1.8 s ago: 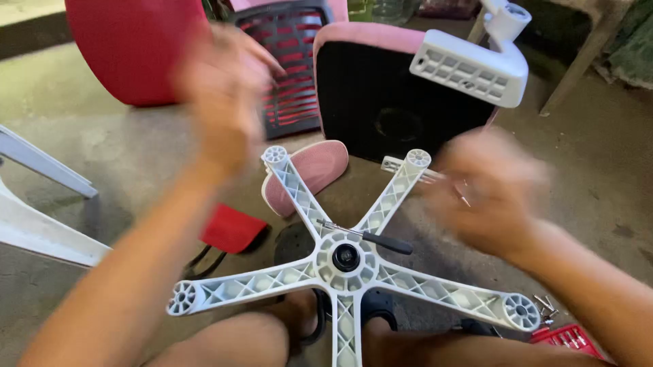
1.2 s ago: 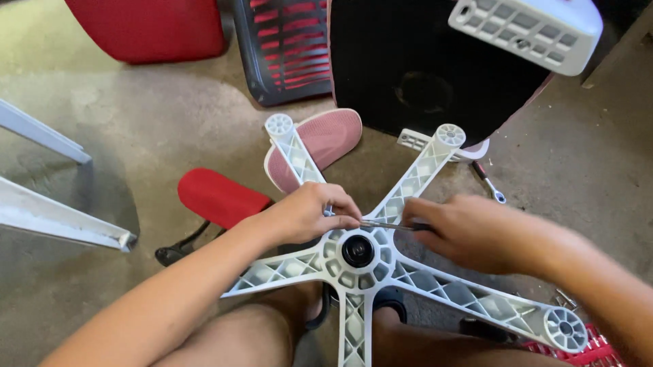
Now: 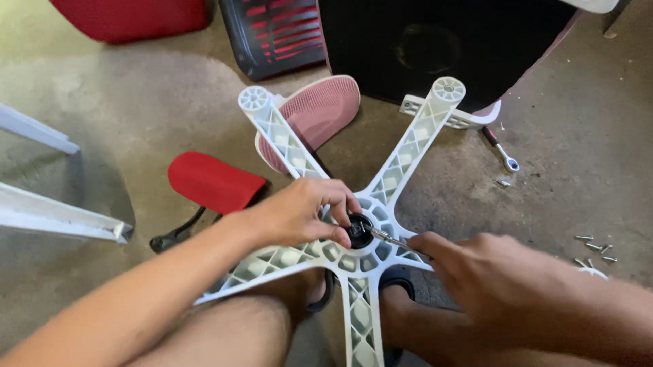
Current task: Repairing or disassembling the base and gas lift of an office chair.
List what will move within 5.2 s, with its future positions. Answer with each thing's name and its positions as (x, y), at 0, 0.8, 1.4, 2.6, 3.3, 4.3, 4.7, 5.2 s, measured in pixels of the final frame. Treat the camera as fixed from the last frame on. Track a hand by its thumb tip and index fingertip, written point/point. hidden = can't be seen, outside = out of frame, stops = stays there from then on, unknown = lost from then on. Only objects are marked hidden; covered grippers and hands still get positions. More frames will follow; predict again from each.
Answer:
white five-legged chair base with black gas lift: (356, 233) (357, 224) (359, 220) (357, 220) (363, 220) (371, 218) (369, 219) (367, 222)
black-handled flathead screwdriver: (418, 252) (409, 206) (414, 187) (415, 203) (422, 204) (435, 208) (422, 201) (410, 202)
left hand: (346, 247)/(337, 227) (344, 240)/(359, 213) (346, 237)/(358, 209) (347, 237)/(355, 209) (348, 237)/(359, 208) (352, 238)/(361, 210) stops
right hand: (426, 296)/(435, 254) (427, 211)/(404, 209) (420, 191)/(407, 189) (435, 212)/(396, 204) (446, 205)/(393, 201) (447, 219)/(402, 209) (451, 219)/(426, 205) (431, 223)/(441, 217)

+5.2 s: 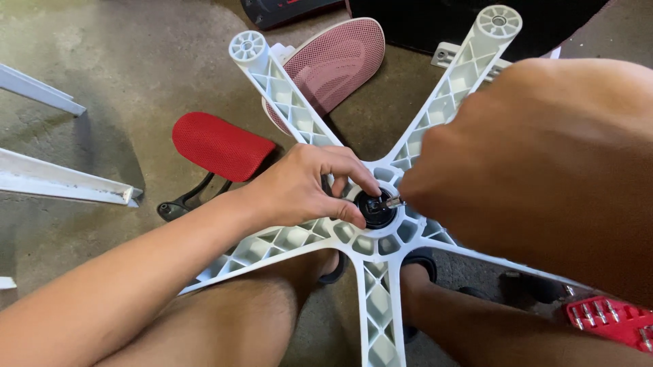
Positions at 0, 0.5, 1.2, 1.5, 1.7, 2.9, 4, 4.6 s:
white five-legged chair base with black gas lift: (375, 210) (370, 214) (361, 215) (365, 216) (365, 216) (362, 210) stops
black-handled flathead screwdriver: (434, 188) (409, 176) (392, 176) hidden hidden (467, 252) (459, 217) (449, 180)
left hand: (361, 226)/(374, 193) (356, 229)/(360, 197) (349, 230)/(369, 198) (352, 230)/(367, 202) (354, 228)/(361, 203) (353, 225)/(347, 206) (354, 223)/(371, 190) (352, 222)/(367, 192)
right hand: (458, 210)/(471, 203) (454, 206)/(446, 199) (415, 204)/(425, 196) (392, 213)/(406, 205) (405, 220)/(418, 209) (481, 284)/(473, 266) (482, 266)/(434, 218) (479, 200)/(433, 184)

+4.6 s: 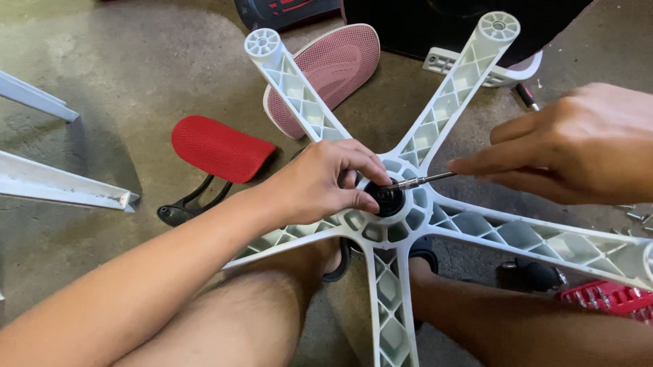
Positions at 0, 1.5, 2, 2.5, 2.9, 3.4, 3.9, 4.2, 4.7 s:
black-handled flathead screwdriver: (464, 172) (439, 135) (480, 105) (435, 133) (440, 138) (471, 108) (457, 102) (477, 79) (500, 63)
left hand: (375, 213)/(389, 184) (378, 210)/(375, 153) (379, 210)/(373, 153) (378, 212)/(374, 152) (378, 211)/(374, 150) (372, 227)/(376, 152) (374, 239)/(375, 158) stops
right hand: (494, 190)/(448, 176) (402, 139)/(438, 174) (421, 124)/(460, 164) (408, 137)/(451, 171) (408, 128)/(447, 163) (414, 126)/(462, 164) (410, 122)/(452, 159) (395, 122)/(436, 161) (434, 99)/(478, 135)

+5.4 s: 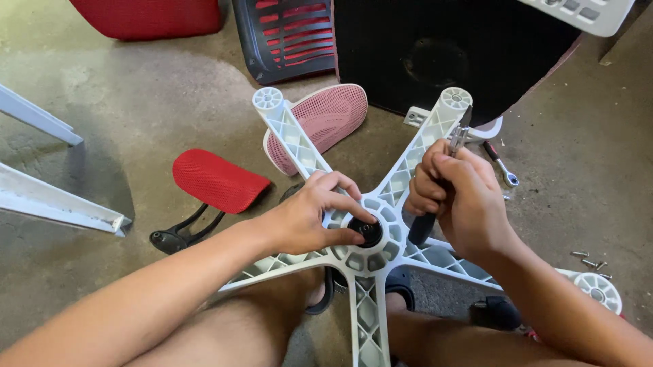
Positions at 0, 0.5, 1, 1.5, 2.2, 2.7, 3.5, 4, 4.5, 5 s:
black-handled flathead screwdriver: (442, 175) (435, 180) (415, 210) (438, 239) (420, 214) (431, 234) (449, 237) (429, 237) (425, 245) (423, 247)
left hand: (357, 246)/(372, 223) (356, 244)/(350, 228) (362, 234)/(363, 219) (351, 248)/(362, 222) (353, 247)/(365, 215) (348, 240)/(360, 211) (346, 244)/(348, 224) (347, 243)/(352, 226) (347, 242)/(350, 226) (353, 239)/(354, 216)
right hand: (441, 158)/(442, 172) (429, 163)/(430, 178) (402, 194)/(386, 182) (444, 237)/(427, 227) (434, 230)/(439, 228) (448, 268)/(432, 232) (450, 266)/(425, 218) (463, 273)/(418, 220) (444, 275)/(412, 231) (438, 277)/(408, 231)

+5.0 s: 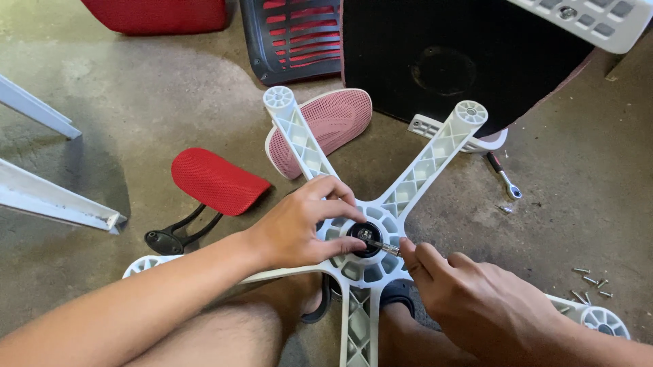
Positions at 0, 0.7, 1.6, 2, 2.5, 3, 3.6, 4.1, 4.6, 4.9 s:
black-handled flathead screwdriver: (424, 262) (426, 262) (422, 268) (420, 267) (414, 276) (415, 275) (420, 276) (437, 262) (434, 256) (434, 256)
left hand: (355, 254)/(357, 230) (357, 253)/(366, 233) (358, 254)/(366, 232) (354, 261)/(367, 232) (354, 260)/(367, 233) (356, 260)/(368, 232) (360, 249)/(369, 232) (362, 241)/(369, 231) (365, 249)/(370, 233) (364, 252)/(369, 235)
right hand: (440, 294)/(409, 244) (440, 292)/(412, 245) (424, 291)/(406, 245) (418, 292)/(395, 259) (421, 306)/(395, 254) (418, 305)/(403, 254) (414, 303)/(398, 252) (457, 293)/(433, 266) (441, 283)/(412, 252) (442, 279)/(410, 255)

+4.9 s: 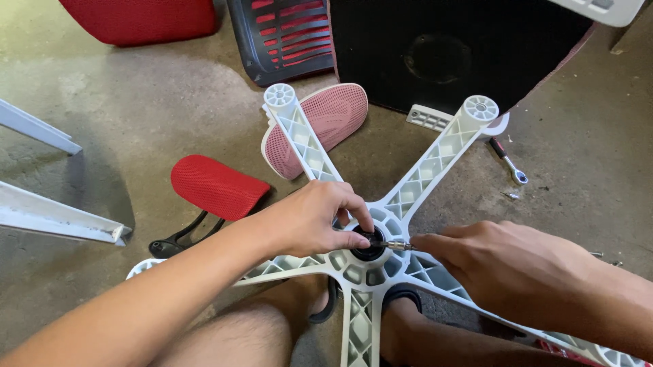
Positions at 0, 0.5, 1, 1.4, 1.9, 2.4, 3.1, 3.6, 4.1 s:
black-handled flathead screwdriver: (434, 249) (429, 249) (422, 255) (421, 257) (423, 260) (430, 267) (430, 256) (425, 249) (420, 260)
left hand: (363, 249)/(367, 231) (362, 247)/(367, 230) (357, 242)/(365, 225) (354, 242)/(364, 225) (350, 244)/(363, 226) (351, 245)/(364, 227) (352, 236)/(360, 225) (352, 242)/(360, 232) (349, 241)/(362, 232)
right hand: (442, 272)/(410, 249) (438, 275)/(405, 255) (428, 275)/(397, 244) (430, 274)/(400, 241) (406, 256)/(398, 254) (397, 255)/(403, 279) (406, 245)/(413, 270) (418, 258)/(418, 258) (401, 258)/(396, 262)

